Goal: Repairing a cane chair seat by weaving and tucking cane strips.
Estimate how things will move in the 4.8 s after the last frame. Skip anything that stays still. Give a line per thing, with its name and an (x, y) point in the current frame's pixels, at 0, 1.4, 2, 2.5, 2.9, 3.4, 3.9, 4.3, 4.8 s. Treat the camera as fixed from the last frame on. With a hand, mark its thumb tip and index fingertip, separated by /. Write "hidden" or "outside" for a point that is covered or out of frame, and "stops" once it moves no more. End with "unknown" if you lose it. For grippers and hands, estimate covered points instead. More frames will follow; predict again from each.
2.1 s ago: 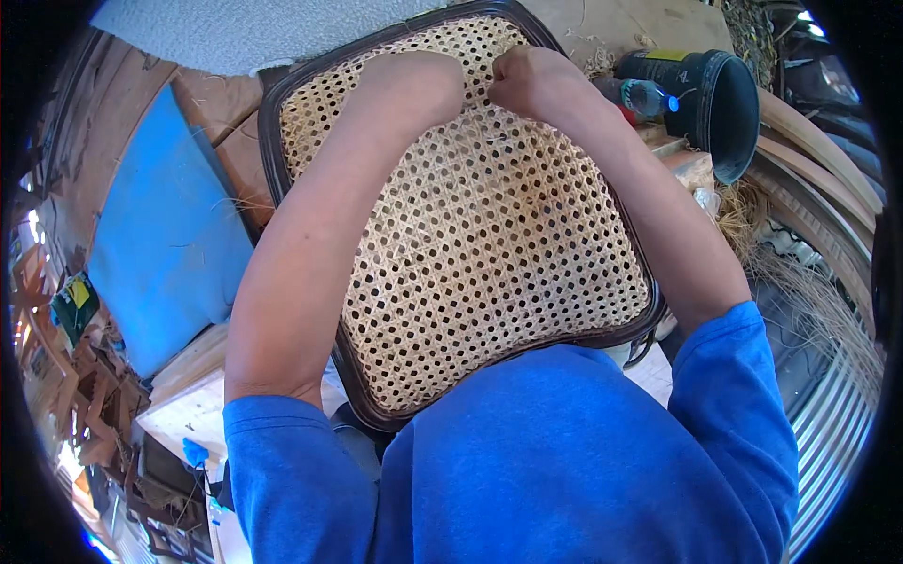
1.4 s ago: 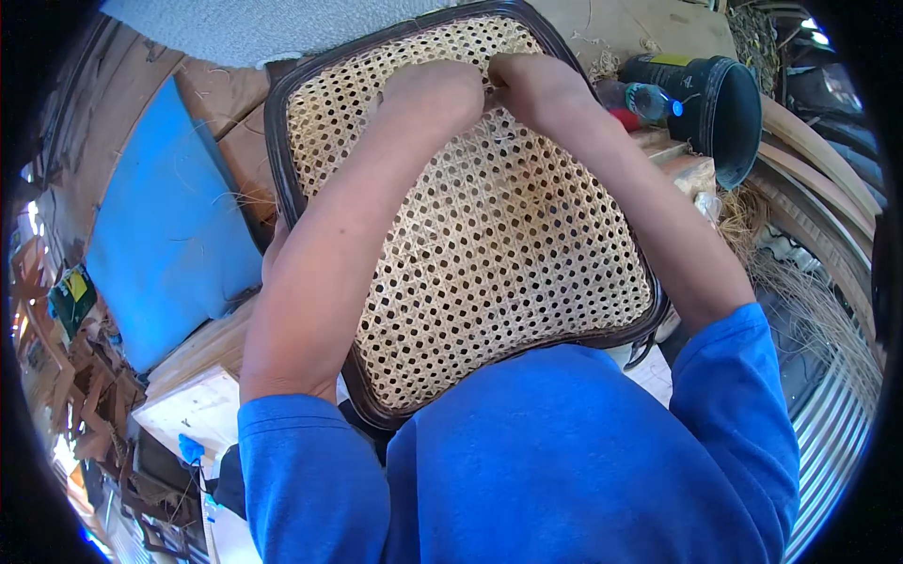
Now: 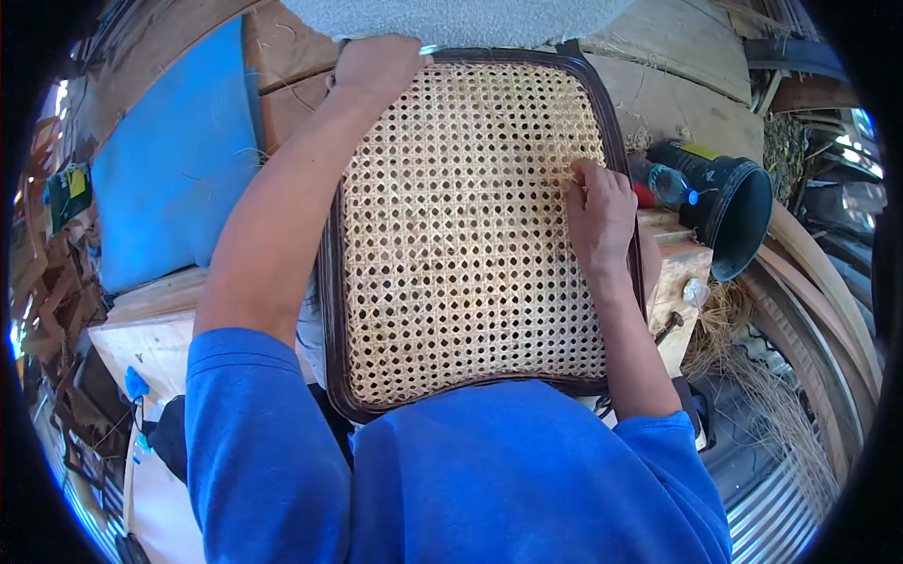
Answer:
cane chair with dark wooden frame: (473, 228) (489, 241) (484, 235) (474, 223) (466, 225) (466, 228) (478, 233) stops
small metal knife: (426, 51) (502, 101) (476, 82) (282, 142) (357, 156) (347, 151) (433, 129) (464, 128) (497, 129)
thin cane strip: (381, 69) (382, 59) (333, 70) (396, 49) (396, 49) (396, 49) (635, 57) (567, 40) (522, 143)
left hand: (428, 58)/(403, 55) (502, 129)/(472, 125) (489, 105)/(468, 106) (313, 139)/(316, 153) (359, 167)/(351, 187) (348, 164)/(358, 184) (450, 109)/(446, 129) (555, 146)/(548, 148) (480, 125)/(461, 125)
right hand: (578, 185)/(581, 166) (602, 218)/(623, 177) (598, 206)/(616, 171) (374, 282)/(382, 271) (502, 179)/(507, 142) (493, 251)/(497, 214) (580, 68)/(574, 65) (569, 47)/(560, 51) (553, 128)/(556, 133)

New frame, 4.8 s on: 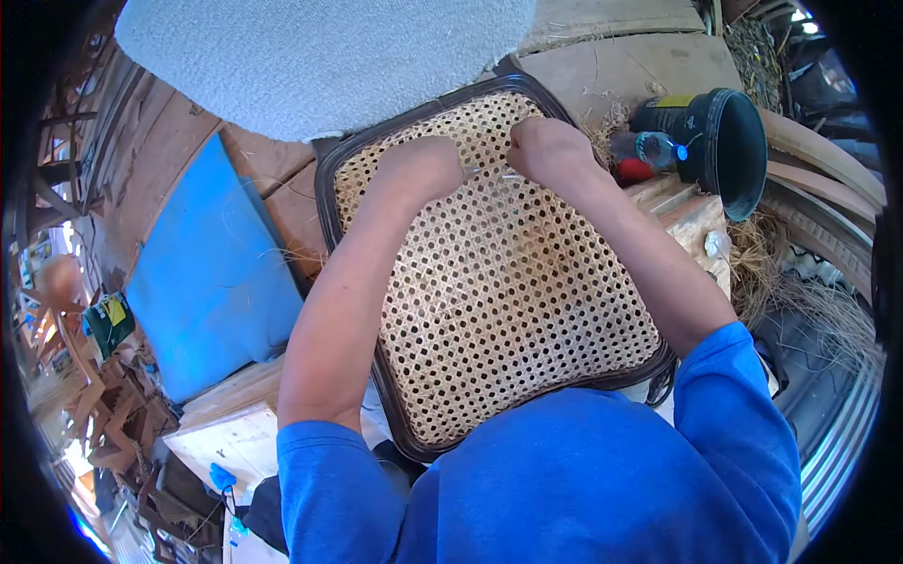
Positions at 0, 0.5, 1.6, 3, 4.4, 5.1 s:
small metal knife: (470, 171) hidden (471, 172) (452, 162) (394, 117) (417, 128)
thin cane strip: (497, 175) hidden (485, 172) (465, 158) (405, 120) (452, 142)
left hand: (452, 174)/(438, 179) (470, 177)/(464, 177) (457, 172)/(437, 170) (421, 167)/(417, 165) (385, 116)/(365, 126) (438, 157)/(424, 155)
right hand: (517, 150)/(523, 153) (516, 155)/(522, 153) (496, 153)/(502, 151) (475, 144)/(489, 139) (419, 128)/(432, 115) (461, 129)/(471, 126)

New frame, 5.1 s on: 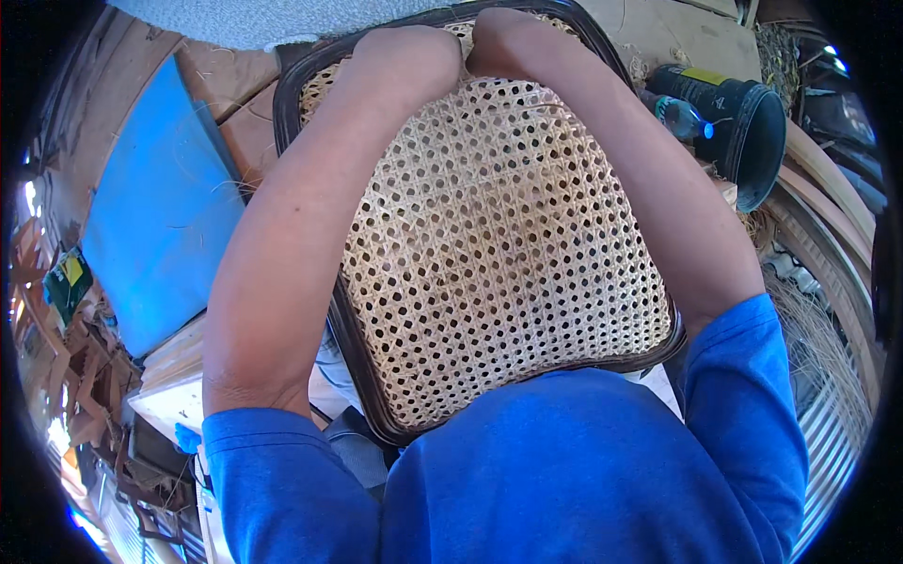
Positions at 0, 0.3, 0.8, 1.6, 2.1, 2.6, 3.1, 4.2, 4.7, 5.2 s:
cane chair with dark wooden frame: (477, 228) (477, 228) (477, 228) (488, 214) (498, 210) (492, 207) (491, 201) (474, 210) stops
small metal knife: (421, 37) (432, 44) (449, 56) (344, 30) (402, 44) (406, 50) (411, 51) (347, 5) (419, 77) (400, 66)
thin cane strip: (468, 63) (492, 80) (528, 108) (356, 54) hidden hidden hidden (375, 39) (453, 77) (464, 75)
left hand: (442, 77)/(423, 73) (420, 73)/(416, 68) (445, 69)/(418, 62) (330, 45)/(322, 34) (404, 61)/(381, 47) (403, 65)/(388, 61) (434, 82)/(389, 79) (349, 27)/(326, 39) (393, 76)/(375, 82) (409, 81)/(408, 77)
right hand: (475, 48)/(486, 47) (455, 77)/(480, 66) (522, 110)/(543, 101) (618, 86)/(620, 74) (616, 180)/(640, 119) (615, 180)/(637, 125) (614, 179)/(634, 124) (436, 24)/(429, 16) (478, 58)/(483, 63) (487, 58)/(496, 64)

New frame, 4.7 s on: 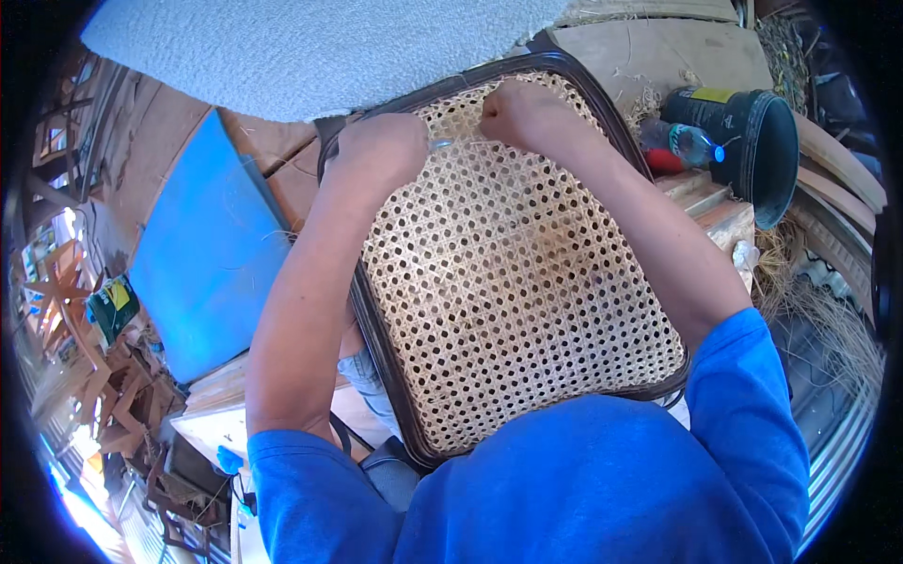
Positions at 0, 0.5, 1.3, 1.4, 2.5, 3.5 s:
small metal knife: (439, 144) (421, 135) (389, 121) (404, 125) hidden hidden
thin cane strip: (468, 141) (477, 140) (416, 113) (427, 126) hidden hidden
left hand: (415, 145)/(402, 150) (430, 149)/(430, 144) (365, 129)/(349, 135) (379, 129)/(360, 135) (407, 131)/(397, 134) (390, 124)/(386, 123)
right hand: (488, 121)/(494, 125) (494, 124)/(504, 126) (422, 113)/(432, 114) (434, 115)/(448, 115) (442, 125)/(440, 109) (430, 110)/(438, 101)

